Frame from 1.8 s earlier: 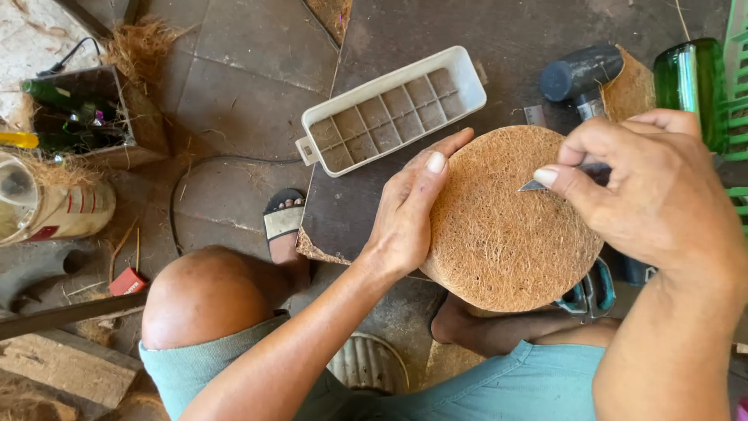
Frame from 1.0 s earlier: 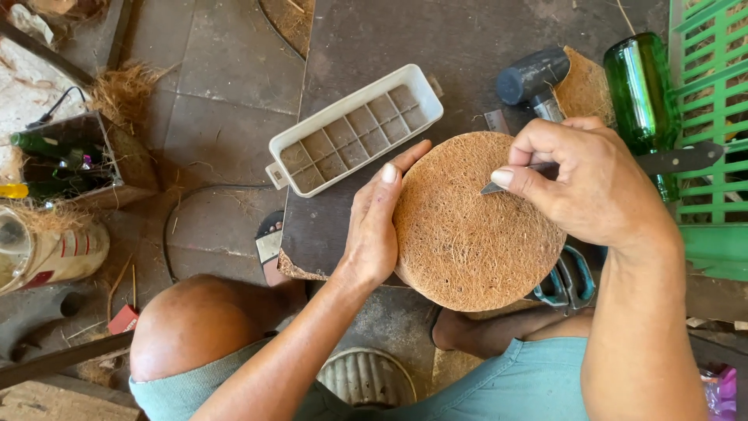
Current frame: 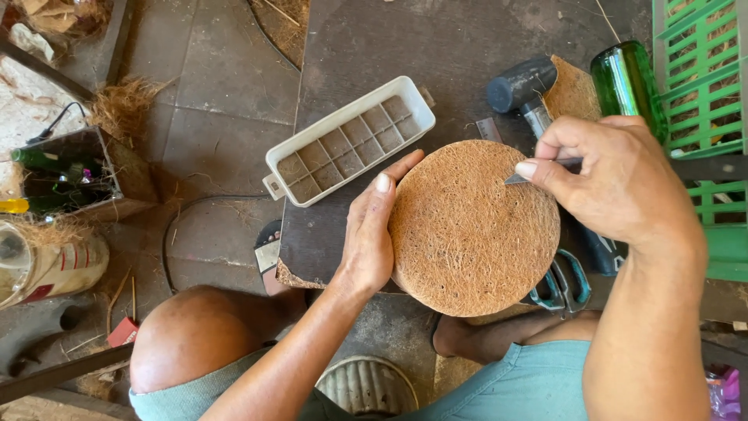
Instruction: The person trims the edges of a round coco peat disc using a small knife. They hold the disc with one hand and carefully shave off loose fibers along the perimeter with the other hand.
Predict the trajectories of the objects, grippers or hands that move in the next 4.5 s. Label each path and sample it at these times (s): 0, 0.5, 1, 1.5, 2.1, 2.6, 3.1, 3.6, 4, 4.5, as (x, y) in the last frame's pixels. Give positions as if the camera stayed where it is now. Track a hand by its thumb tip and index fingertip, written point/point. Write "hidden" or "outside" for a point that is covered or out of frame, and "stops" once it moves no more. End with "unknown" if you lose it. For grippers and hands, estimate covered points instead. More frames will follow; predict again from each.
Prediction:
round coco fiber disc: (473, 228) (472, 229) (474, 231) (474, 232) (474, 231) (459, 232) stops
knife with dark handle: (569, 164) (518, 149) (528, 149) (506, 156) (523, 167) (498, 141) (437, 174) (475, 157) (434, 180) (470, 170)
left hand: (386, 177)/(421, 156) (411, 182)/(426, 151) (405, 181)/(429, 153) (396, 177)/(428, 154) (387, 179)/(424, 154) (409, 230)/(373, 160) (439, 233)/(407, 155) (408, 201)/(407, 154) (356, 162)/(417, 156) (358, 165)/(417, 157)
right hand: (520, 171)/(545, 173) (474, 149)/(500, 148) (483, 148)/(502, 150) (463, 159)/(483, 158) (535, 159)/(543, 181) (510, 134)/(528, 136) (452, 166)/(454, 168) (440, 159)/(447, 164) (434, 162)/(452, 171) (433, 175)/(439, 179)

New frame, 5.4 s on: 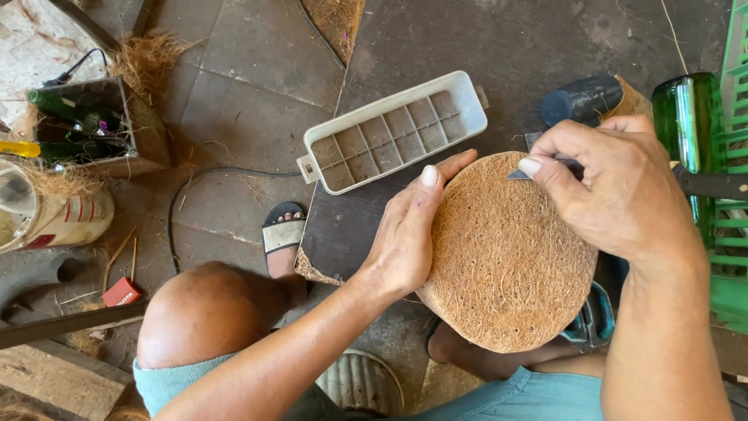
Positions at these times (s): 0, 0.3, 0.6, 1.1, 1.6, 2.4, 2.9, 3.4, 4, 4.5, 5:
knife with dark handle: (568, 168) (574, 169) (595, 170) (598, 174) (624, 184) (561, 163) (572, 163) (535, 170) (547, 174) (531, 180) (595, 167)
right hand: (531, 168)/(534, 164) (529, 165)/(537, 166) (554, 170)/(560, 171) (551, 169)/(561, 176) (583, 182)/(594, 185) (532, 154)/(542, 162) (530, 155)/(536, 165) (502, 160)/(515, 170) (502, 167)/(520, 169) (484, 170)/(493, 182) (557, 156)/(564, 164)

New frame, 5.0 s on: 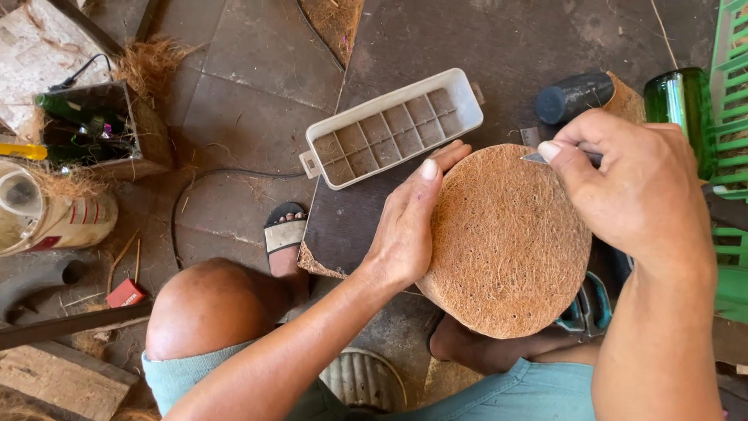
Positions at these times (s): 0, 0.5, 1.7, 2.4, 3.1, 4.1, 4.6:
round coco fiber disc: (507, 241) (519, 255) (507, 252) (508, 252) (509, 253) (507, 251) (511, 247)
knife with dark handle: (590, 158) (547, 147) (576, 166) (585, 164) (585, 168) (614, 170) (555, 176)
left hand: (432, 165)/(469, 150) (435, 209)/(449, 167) (438, 152)/(486, 154) (435, 151)/(484, 154) (435, 151)/(482, 155) (434, 154)/(479, 153) (420, 197)/(438, 157)
right hand: (553, 148)/(560, 156) (566, 148)/(560, 159) (539, 151)/(554, 161) (545, 160)/(548, 165) (548, 161)/(550, 170) (566, 159)/(564, 163) (570, 182)/(567, 203)

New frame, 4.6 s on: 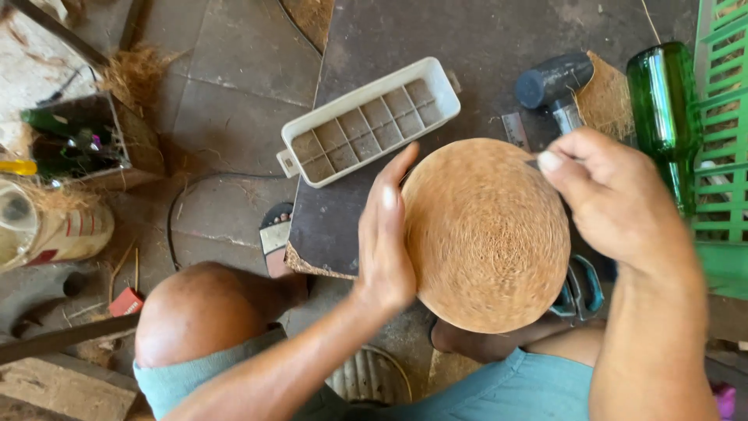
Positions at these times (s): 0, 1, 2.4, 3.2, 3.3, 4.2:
knife with dark handle: (532, 160) (499, 153) (537, 149) (563, 150) (566, 152) (578, 158)
left hand: (387, 192)/(409, 150) (458, 210)/(433, 142) (403, 159)/(434, 145) stops
right hand: (547, 165)/(546, 186) (462, 139)/(475, 154) (498, 141)/(511, 152) (530, 143)/(540, 151) (527, 144)/(534, 156) (541, 148)/(552, 158)

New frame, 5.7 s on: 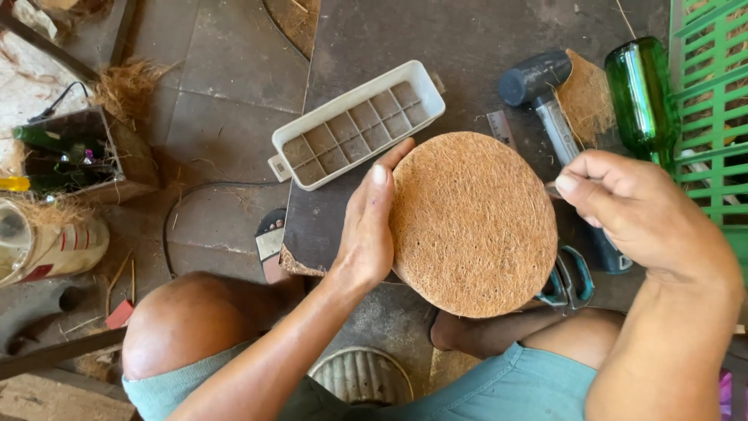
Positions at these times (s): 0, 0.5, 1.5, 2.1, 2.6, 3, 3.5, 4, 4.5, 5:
round coco fiber disc: (472, 223) (470, 224) (471, 223) (473, 224) (474, 224) (474, 225) (473, 226) (470, 226) (478, 236) (475, 247)
knife with dark handle: (552, 187) (496, 139) (547, 138) (553, 139) (557, 147) (580, 148) (619, 161) (591, 195) (561, 285) (544, 299)
left hand: (382, 167)/(410, 143) (434, 212)/(405, 146) (436, 197)/(418, 141) (438, 196)/(420, 143) (438, 197)/(420, 142) (438, 198)/(419, 144) (436, 200)/(418, 145) (434, 223)/(404, 143) (458, 331)/(459, 237) (456, 327)/(440, 236)
right hand: (565, 181)/(568, 207) (503, 130)/(522, 142) (510, 134)/(520, 143) (514, 131)/(526, 141) (523, 141)/(534, 152) (537, 143)/(536, 149) (570, 150)/(568, 154) (554, 188)/(553, 191) (520, 274)/(522, 276) (502, 284)/(510, 293)

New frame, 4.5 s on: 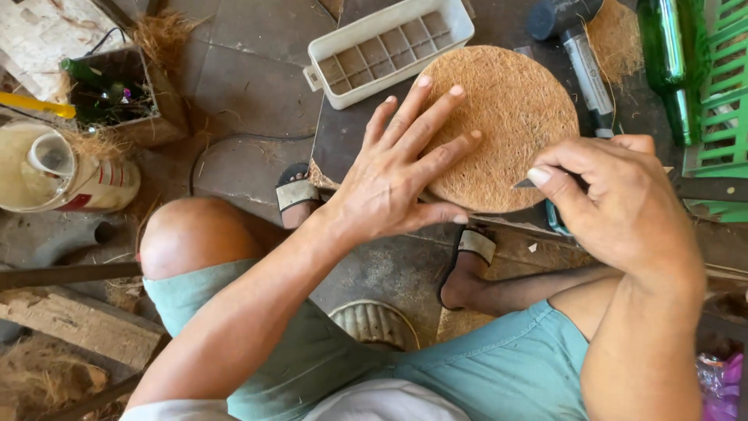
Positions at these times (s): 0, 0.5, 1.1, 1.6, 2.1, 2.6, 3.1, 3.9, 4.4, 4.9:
round coco fiber disc: (496, 129) (491, 135) (483, 130) (477, 127) (476, 126) (473, 120) (467, 118) (457, 115) (457, 112) (455, 121)
knife with dark handle: (573, 180) (555, 191) (529, 182) (494, 183) (504, 177) (490, 164) (490, 146) (480, 136) (484, 133) (476, 115)
left hand: (471, 223)/(477, 133) (469, 222)/(460, 120) (468, 222)/(412, 94) (465, 221)/(416, 95) (464, 221)/(415, 94) (464, 220)/(410, 91) (461, 221)/(385, 80) (460, 218)/(390, 94) stops
right hand: (534, 172)/(536, 177) (516, 178)/(523, 189) (489, 172)/(500, 181) (460, 169)/(471, 180) (467, 173)/(472, 177) (452, 163)/(464, 169) (454, 140)/(467, 149) (446, 133)/(457, 141) (447, 127)/(455, 130) (443, 110)/(448, 117)

